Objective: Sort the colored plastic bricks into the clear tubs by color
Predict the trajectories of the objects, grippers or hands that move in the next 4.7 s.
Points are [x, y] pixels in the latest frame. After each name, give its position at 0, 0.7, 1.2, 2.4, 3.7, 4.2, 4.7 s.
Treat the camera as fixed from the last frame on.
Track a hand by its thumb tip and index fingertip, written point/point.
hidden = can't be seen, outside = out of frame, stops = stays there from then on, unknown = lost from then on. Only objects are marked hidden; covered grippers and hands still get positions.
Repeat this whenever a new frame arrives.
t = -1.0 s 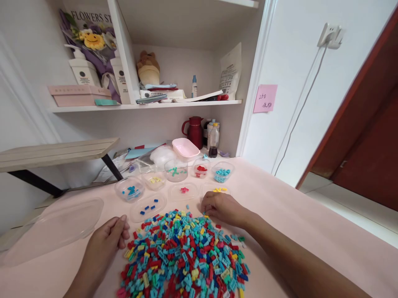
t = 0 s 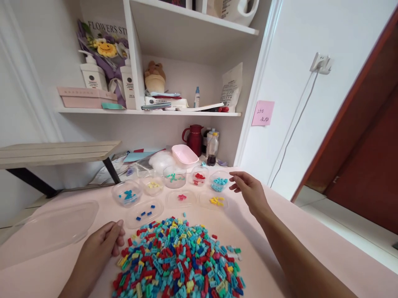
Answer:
light blue brick: hidden hidden hidden hidden [205, 222] [205, 222] [219, 186]
right hand: [234, 177]/[230, 175] [211, 234]/[197, 226] [214, 221]/[205, 222] [214, 222]/[210, 225] [211, 223]/[206, 222] [210, 223]/[204, 222] [220, 188]/[218, 188]

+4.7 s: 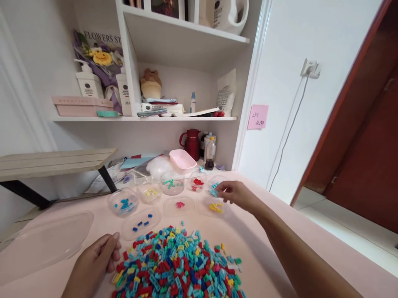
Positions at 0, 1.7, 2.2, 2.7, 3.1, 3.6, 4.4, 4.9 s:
right hand: [217, 195]/[215, 195] outside [223, 247]/[215, 250] [230, 253]/[226, 250] [231, 273]/[221, 260] [226, 252]/[219, 255] [230, 240]/[222, 241] [232, 245]/[225, 242]

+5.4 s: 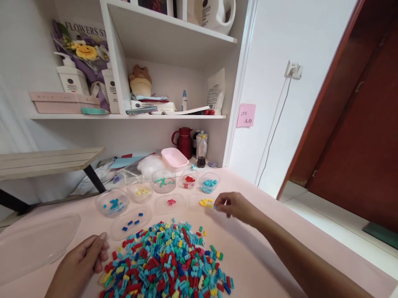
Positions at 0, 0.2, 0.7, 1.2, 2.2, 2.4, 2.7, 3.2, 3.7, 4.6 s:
light blue brick: [215, 207] [216, 175] hidden hidden hidden hidden hidden hidden hidden hidden
light blue brick: hidden hidden hidden hidden hidden hidden [200, 237] [211, 223] [212, 227] [219, 181]
right hand: [218, 209]/[216, 209] [219, 178]/[218, 176] [220, 191]/[217, 191] [207, 233]/[200, 233] [200, 244]/[200, 243] [199, 246]/[201, 243] [204, 236]/[203, 237] [217, 221]/[214, 224] [218, 230]/[213, 229] [222, 181]/[221, 182]

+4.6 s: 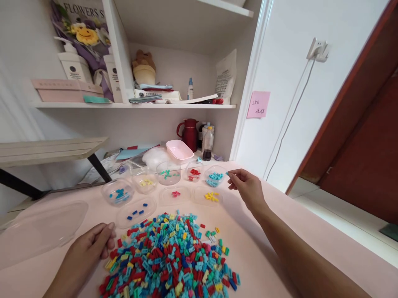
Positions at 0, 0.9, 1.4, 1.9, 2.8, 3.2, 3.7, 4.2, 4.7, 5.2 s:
green brick: [208, 233] [208, 233] [208, 233] [208, 233] [208, 231] [207, 231] [206, 231] [205, 232] [204, 230] [202, 215]
right hand: [230, 174]/[229, 175] [222, 221]/[216, 222] [226, 238]/[215, 228] [227, 242]/[214, 230] [217, 235]/[209, 230] [214, 228]/[209, 230] [213, 230]/[207, 231] [209, 235]/[207, 233] [209, 233]/[207, 230] [205, 222]/[206, 216]

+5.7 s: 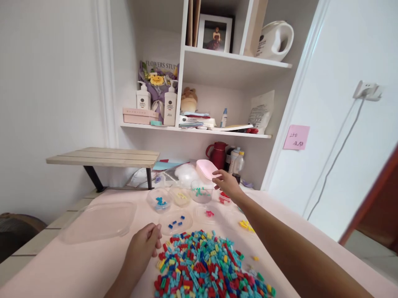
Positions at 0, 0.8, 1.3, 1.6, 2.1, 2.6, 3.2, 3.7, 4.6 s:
green brick: [260, 276] [260, 276] [271, 277] [270, 260] hidden hidden hidden hidden hidden
green brick: hidden hidden hidden hidden [273, 272] [273, 272] [273, 272] [275, 273] [224, 190]
right hand: [214, 181]/[213, 177] outside/[272, 280] [280, 282]/[281, 281] [279, 269]/[273, 262] [247, 238]/[242, 236] [221, 173]/[218, 175] [261, 209]/[254, 215] [289, 284]/[279, 273] [227, 194]/[227, 193]

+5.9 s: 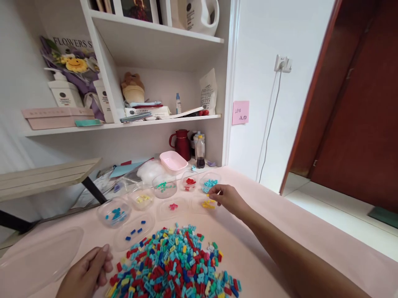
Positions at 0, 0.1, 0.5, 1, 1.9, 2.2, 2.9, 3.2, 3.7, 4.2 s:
yellow brick: hidden hidden hidden [222, 257] [223, 248] [223, 249] [216, 203] [213, 205] hidden hidden
right hand: [212, 197]/[210, 200] [215, 197]/[213, 198] [219, 195]/[217, 200] [225, 237]/[215, 234] [232, 256]/[224, 250] [230, 254]/[225, 248] [217, 202]/[219, 204] [219, 199]/[219, 201] [210, 219]/[208, 224] [210, 234]/[203, 235]

